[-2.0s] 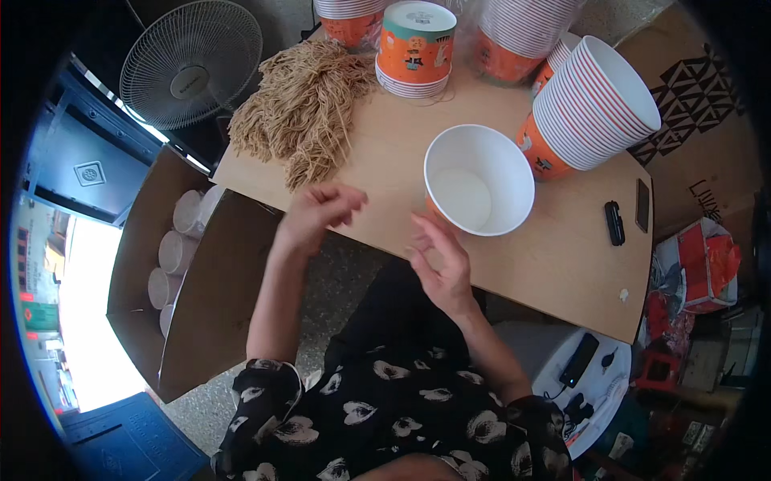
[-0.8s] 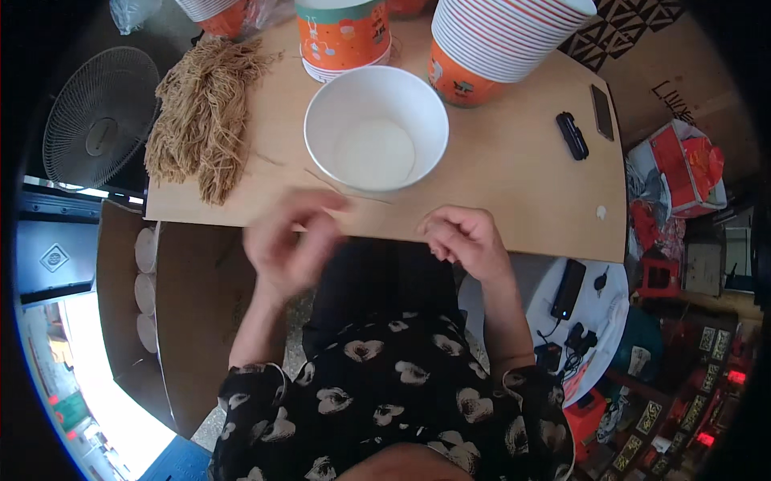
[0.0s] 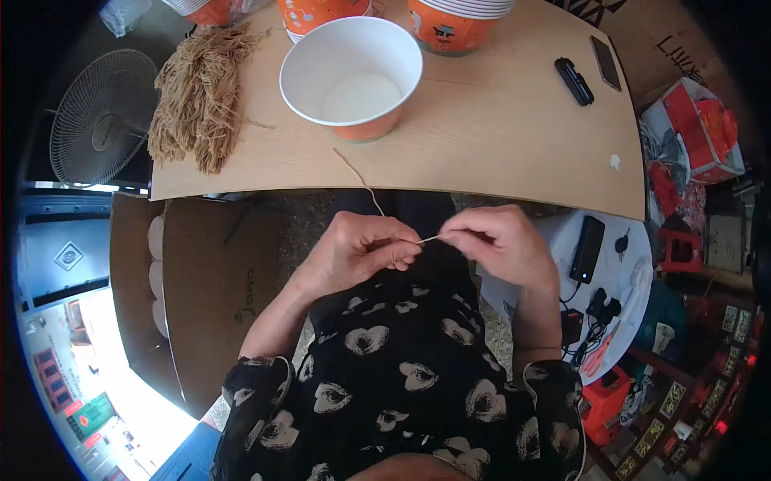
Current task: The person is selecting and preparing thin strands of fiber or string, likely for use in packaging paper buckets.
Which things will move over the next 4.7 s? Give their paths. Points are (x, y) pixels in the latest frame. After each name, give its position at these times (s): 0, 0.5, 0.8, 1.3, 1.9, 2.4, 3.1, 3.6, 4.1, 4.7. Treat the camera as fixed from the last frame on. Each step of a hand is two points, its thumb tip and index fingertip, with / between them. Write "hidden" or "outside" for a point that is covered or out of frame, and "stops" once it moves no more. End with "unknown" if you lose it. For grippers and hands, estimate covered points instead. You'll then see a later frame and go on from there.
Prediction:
orange paper bucket with white interior: (352, 78) (352, 78) (351, 72) (357, 88) (361, 101) (369, 132) (403, 116) (394, 117) (368, 125) (364, 129)
single strand of tan twine: (382, 213) (450, 207) (555, 211) (521, 159) (451, 93) (452, 177) (451, 196) (434, 192) (410, 187) (423, 154)
left hand: (414, 253)/(421, 233) (353, 192)/(348, 167) (315, 117)/(315, 106) (275, 90)/(282, 84) (310, 151)/(303, 124) (301, 162)/(286, 121) (327, 107)/(329, 89) (310, 113)/(320, 105) (295, 131)/(309, 119) (332, 94)/(338, 77)
right hand: (451, 237)/(449, 233) (566, 208)/(563, 210) (649, 224)/(633, 219) (507, 157)/(511, 130) (419, 106)/(429, 80) (427, 172)/(444, 135) (473, 138)/(473, 159) (469, 106)/(468, 132) (402, 137)/(412, 154) (385, 149)/(395, 165)

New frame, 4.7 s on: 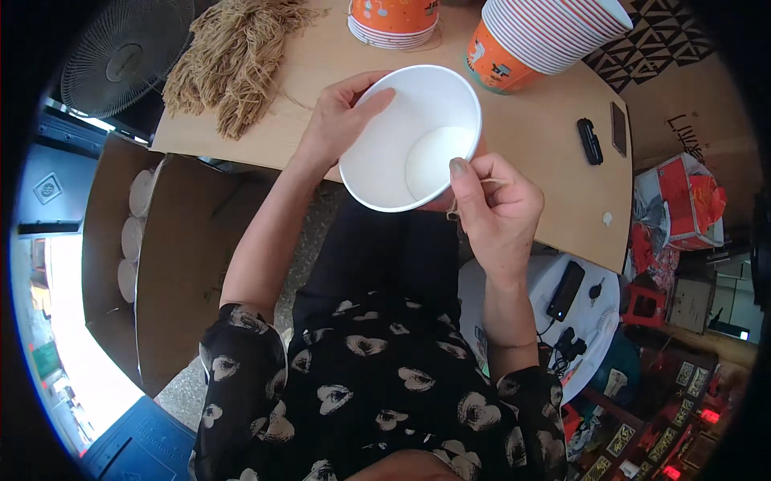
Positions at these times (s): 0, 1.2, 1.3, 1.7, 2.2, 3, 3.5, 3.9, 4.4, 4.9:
orange paper bucket with white interior: (413, 139) (437, 144) (443, 144) (450, 138) (440, 149) (468, 154) (454, 143) stops
single strand of tan twine: (484, 183) (521, 186) (533, 182) (458, 211) (473, 213) (498, 216) (489, 181) (485, 196) (485, 186) (481, 189)
left hand: (392, 96)/(398, 81) (404, 97)/(403, 89) (401, 103)/(400, 93) (416, 107)/(414, 76) (372, 223)/(370, 215) (423, 170)/(432, 154) (407, 153)/(420, 140) stops
right hand: (452, 168)/(454, 184) (498, 168)/(493, 186) (512, 162)/(506, 182) (487, 183)/(489, 194) (478, 209)/(481, 218) (480, 196)/(521, 162) (455, 192)/(494, 153) stops

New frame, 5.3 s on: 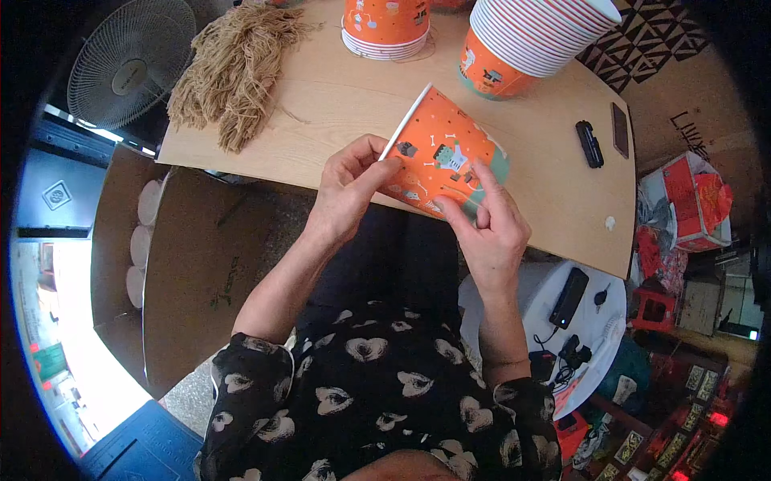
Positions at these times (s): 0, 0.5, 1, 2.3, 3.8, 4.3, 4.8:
orange paper bucket with white interior: (443, 153) (438, 140) (429, 108) (447, 114) (457, 119) stops
single strand of tan twine: (472, 198) (470, 173) (486, 162) (490, 161) (477, 212) (472, 194) (475, 194)
left hand: (396, 160)/(402, 159) (408, 164)/(409, 143) (440, 163)/(439, 151) (462, 172)/(455, 162) (433, 197)/(442, 190) (440, 176)/(441, 164) (446, 174)/(452, 157)
right hand: (444, 204)/(481, 159) (467, 189)/(482, 170) (496, 173)/(506, 160) (486, 174)/(500, 167) (470, 217)/(468, 213) (466, 188)/(474, 188) (468, 188)/(477, 188)

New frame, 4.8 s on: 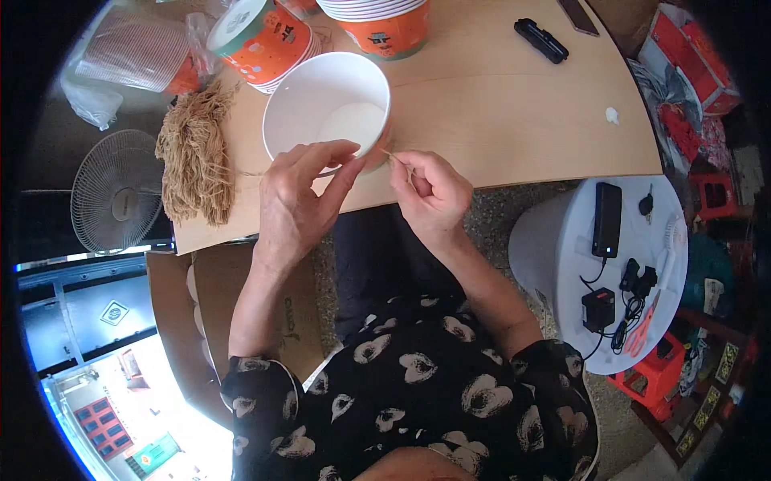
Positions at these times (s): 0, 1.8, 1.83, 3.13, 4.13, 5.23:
orange paper bucket with white interior: (329, 113) (331, 112) (331, 112) (343, 125) (319, 93) (319, 93)
single strand of tan twine: (404, 166) (403, 178) (406, 180) (392, 182) (408, 181) (399, 113)
left hand: (354, 167)/(349, 149) (368, 177)/(381, 137) (375, 192)/(388, 145) (355, 188)/(348, 174) (363, 167)/(367, 143) (372, 111)/(379, 123)
right hand: (395, 163)/(401, 159) (408, 187)/(407, 176) (409, 191)/(408, 181) (402, 185)/(407, 187) (397, 177)/(404, 172) (412, 115)/(402, 105)

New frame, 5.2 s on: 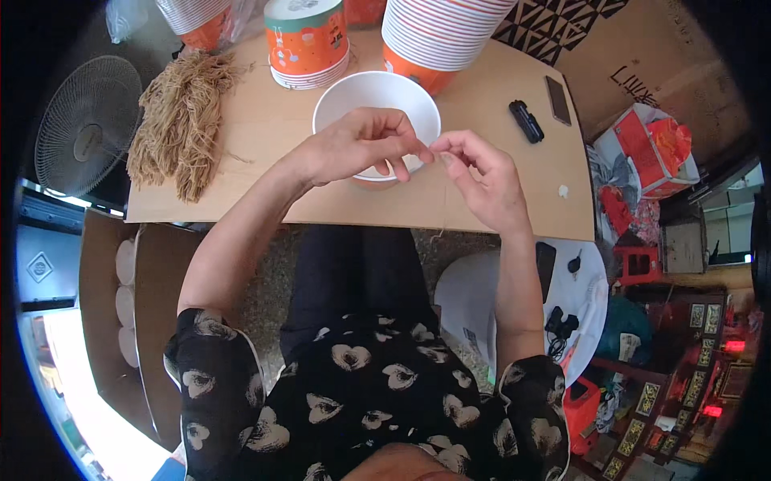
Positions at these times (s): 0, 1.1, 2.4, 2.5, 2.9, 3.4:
single strand of tan twine: (434, 154) (454, 153) (453, 169) (453, 171) (450, 163) (439, 155)
left hand: (416, 145)/(413, 156) (447, 166)/(447, 156) (433, 165)/(436, 165) (439, 164)/(441, 162) (432, 157)/(432, 166) (426, 152)/(428, 171)
right hand: (443, 159)/(437, 148) (460, 141)/(451, 140) (460, 149)/(458, 163) (459, 148)/(458, 164) (460, 154)/(457, 159) (460, 141)/(452, 137)

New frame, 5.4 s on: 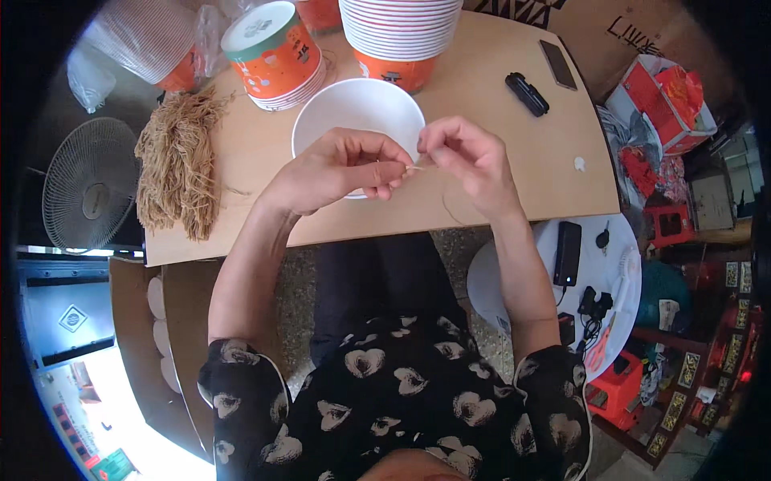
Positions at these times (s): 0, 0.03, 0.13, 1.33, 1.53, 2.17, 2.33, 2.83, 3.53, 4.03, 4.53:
single strand of tan twine: (419, 168) (417, 166) (416, 166) (425, 160) (423, 159) (420, 160) (418, 159) (422, 168) (417, 166) (417, 151) (417, 156)
left hand: (400, 172)/(408, 169) (399, 171)/(407, 169) (397, 168)/(406, 168) (407, 166)/(410, 170) (408, 160)/(412, 165) (401, 170)/(411, 176) (398, 165)/(409, 171) (399, 167)/(409, 168) (405, 169)/(408, 174) (403, 152)/(411, 154) (410, 153)/(412, 160)
right hand: (433, 147)/(424, 142) (434, 149)/(426, 145) (433, 161)/(426, 153) (432, 162)/(431, 153) (433, 163)/(430, 153) (443, 151)/(437, 136) (440, 157)/(435, 136) (427, 170)/(419, 153) (432, 151)/(433, 135) (456, 143)/(449, 114) (434, 148)/(429, 141)

